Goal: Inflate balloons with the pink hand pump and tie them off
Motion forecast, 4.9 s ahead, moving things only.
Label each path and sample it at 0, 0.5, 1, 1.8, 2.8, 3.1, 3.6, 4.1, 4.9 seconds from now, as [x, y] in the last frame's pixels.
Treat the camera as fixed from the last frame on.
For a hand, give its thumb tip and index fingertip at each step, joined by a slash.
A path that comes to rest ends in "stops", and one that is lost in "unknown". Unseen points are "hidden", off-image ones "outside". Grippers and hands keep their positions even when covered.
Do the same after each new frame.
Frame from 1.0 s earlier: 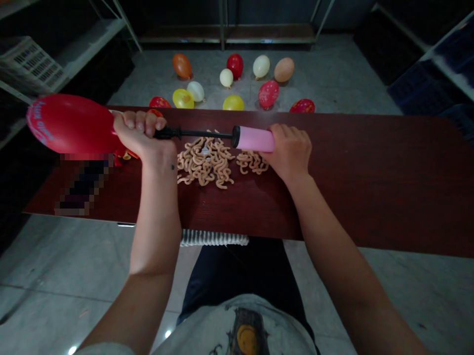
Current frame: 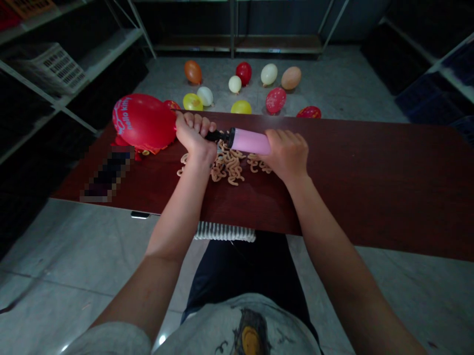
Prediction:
red Hello Kitty balloon: [144, 122] [128, 132] [127, 126] [147, 123] [131, 133] [147, 127] [139, 119] [131, 125] [120, 121]
pink hand pump: [242, 140] [275, 134] [269, 133] [246, 138] [268, 135] [249, 141] [245, 139] [252, 136] [253, 138]
left hand: [177, 104]/[189, 127] [160, 113]/[169, 126] [160, 113]/[171, 125] [183, 110]/[195, 126] [161, 113]/[172, 127] [173, 110]/[192, 128] [171, 107]/[197, 122] [156, 103]/[184, 122] [154, 99]/[177, 120]
right hand: [262, 147]/[265, 140] [297, 135]/[302, 125] [295, 135]/[298, 126] [270, 142]/[273, 133] [289, 137]/[295, 127] [268, 146]/[273, 135] [266, 145]/[267, 135] [278, 140]/[279, 127] [275, 142]/[277, 132]

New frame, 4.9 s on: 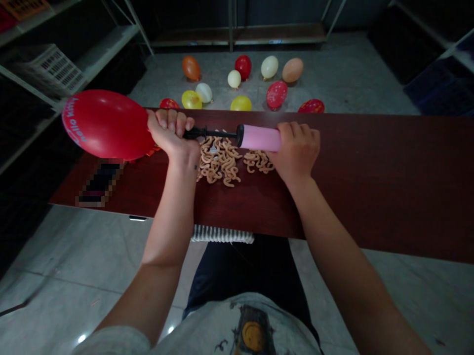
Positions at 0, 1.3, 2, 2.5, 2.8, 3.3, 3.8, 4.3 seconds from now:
red Hello Kitty balloon: [107, 125] [115, 130] [118, 127] [130, 123] [122, 124] [113, 129] [121, 125] [129, 126]
pink hand pump: [250, 137] [252, 134] [247, 139] [237, 141] [239, 139] [248, 137] [242, 142] [238, 141]
left hand: [143, 100]/[168, 121] [154, 110]/[171, 127] [153, 108]/[173, 127] [169, 106]/[183, 130] [163, 104]/[181, 129] [152, 97]/[173, 128] [164, 107]/[177, 130] [165, 108]/[187, 126]
right hand: [273, 141]/[275, 130] [278, 134]/[282, 124] [266, 145]/[272, 135] [254, 149]/[262, 140] [261, 145]/[265, 137] [270, 141]/[275, 132] [259, 148]/[267, 139] [253, 150]/[263, 140]

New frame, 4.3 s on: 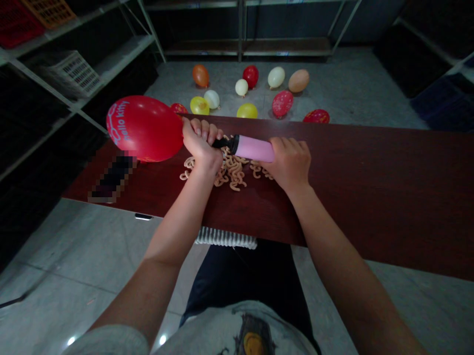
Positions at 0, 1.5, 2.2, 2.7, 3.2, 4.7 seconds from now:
red Hello Kitty balloon: [145, 128] [138, 131] [140, 131] [124, 136] [127, 137] [145, 136]
pink hand pump: [246, 147] [258, 146] [249, 144] [278, 139] [278, 139] [256, 146]
left hand: [179, 113]/[198, 130] [180, 114]/[190, 135] [181, 113]/[194, 134] [167, 114]/[181, 133] [167, 113]/[180, 134] [186, 118]/[193, 135]
right hand: [259, 156]/[270, 146] [277, 152]/[282, 142] [269, 149]/[274, 140] [300, 143]/[307, 131] [298, 142]/[306, 131] [317, 125]/[297, 139]

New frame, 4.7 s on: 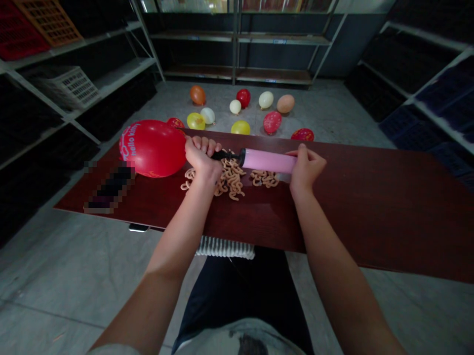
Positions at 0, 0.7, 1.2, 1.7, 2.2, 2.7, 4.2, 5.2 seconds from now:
red Hello Kitty balloon: [153, 148] [138, 148] [145, 148] [147, 147] [147, 146] [140, 149] [145, 147] [135, 149]
pink hand pump: [253, 159] [275, 157] [254, 157] [242, 157] [248, 156] [272, 155] [237, 157] [264, 151]
left hand: [190, 133]/[196, 148] [171, 130]/[183, 146] [182, 130]/[191, 149] [189, 133]/[195, 150] [187, 132]/[194, 148] [183, 133]/[187, 148] [184, 133]/[190, 148] [176, 122]/[184, 146]
right hand: [304, 142]/[288, 153] [324, 149]/[312, 152] [296, 145]/[286, 149] [283, 145]/[274, 152] [294, 146]/[281, 152] [326, 145]/[309, 149] [258, 171]/[262, 155] [290, 155]/[294, 143]

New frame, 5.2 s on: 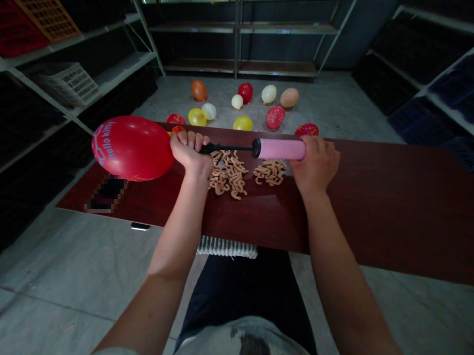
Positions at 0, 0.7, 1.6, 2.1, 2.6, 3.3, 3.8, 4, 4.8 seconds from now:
red Hello Kitty balloon: [133, 148] [139, 144] [143, 144] [146, 141] [133, 147] [141, 145] [148, 143] [137, 143] outside
pink hand pump: [267, 148] [256, 153] [251, 155] [244, 155] [257, 151] [254, 154] [245, 154] [240, 154] [241, 176]
left hand: [175, 119]/[183, 144] [176, 121]/[188, 145] [184, 127]/[191, 146] [187, 130]/[195, 147] [178, 131]/[183, 145] [184, 130]/[190, 147] [190, 130]/[197, 147] [186, 129]/[195, 145] [127, 65]/[145, 106]
right hand: [294, 152]/[298, 140] [280, 159]/[283, 148] [275, 162]/[278, 149] [269, 163]/[273, 149] [287, 158]/[290, 143] [278, 162]/[280, 149] [266, 162]/[271, 150] [263, 163]/[268, 150] [253, 190]/[260, 176]

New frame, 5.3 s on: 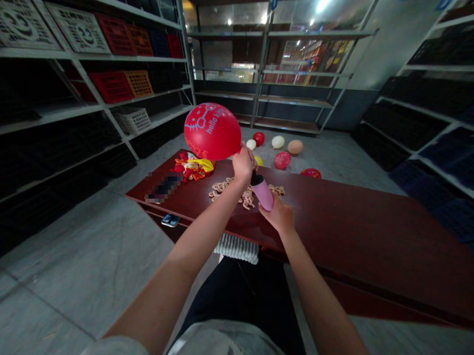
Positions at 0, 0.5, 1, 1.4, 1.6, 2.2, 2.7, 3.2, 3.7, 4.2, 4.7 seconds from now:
red Hello Kitty balloon: [213, 131] [181, 159] [177, 124] [209, 144] [192, 152] [147, 109] [207, 135] [183, 159] [150, 135] [202, 137] [181, 157]
pink hand pump: [261, 189] [247, 193] [257, 190] [263, 189] [253, 192] [254, 192] [264, 190] [248, 194] [249, 192] [263, 188] [247, 193]
left hand: [245, 143]/[248, 157] [215, 164]/[214, 175] [211, 130]/[218, 153] [238, 152]/[242, 167] [224, 159]/[224, 170] [196, 127]/[201, 149] [241, 150]/[245, 164] [216, 163]/[215, 172] [192, 141]/[193, 153] [235, 149]/[238, 163] [215, 161]/[215, 171]
right hand: [262, 204]/[269, 193] [262, 205]/[260, 194] [265, 203]/[267, 191] [269, 201]/[272, 192] [266, 202]/[266, 193] [261, 205]/[264, 194] [267, 202]/[271, 192] [261, 205]/[262, 197] [258, 204]/[261, 196] [267, 199]/[272, 189] [256, 205]/[260, 196]

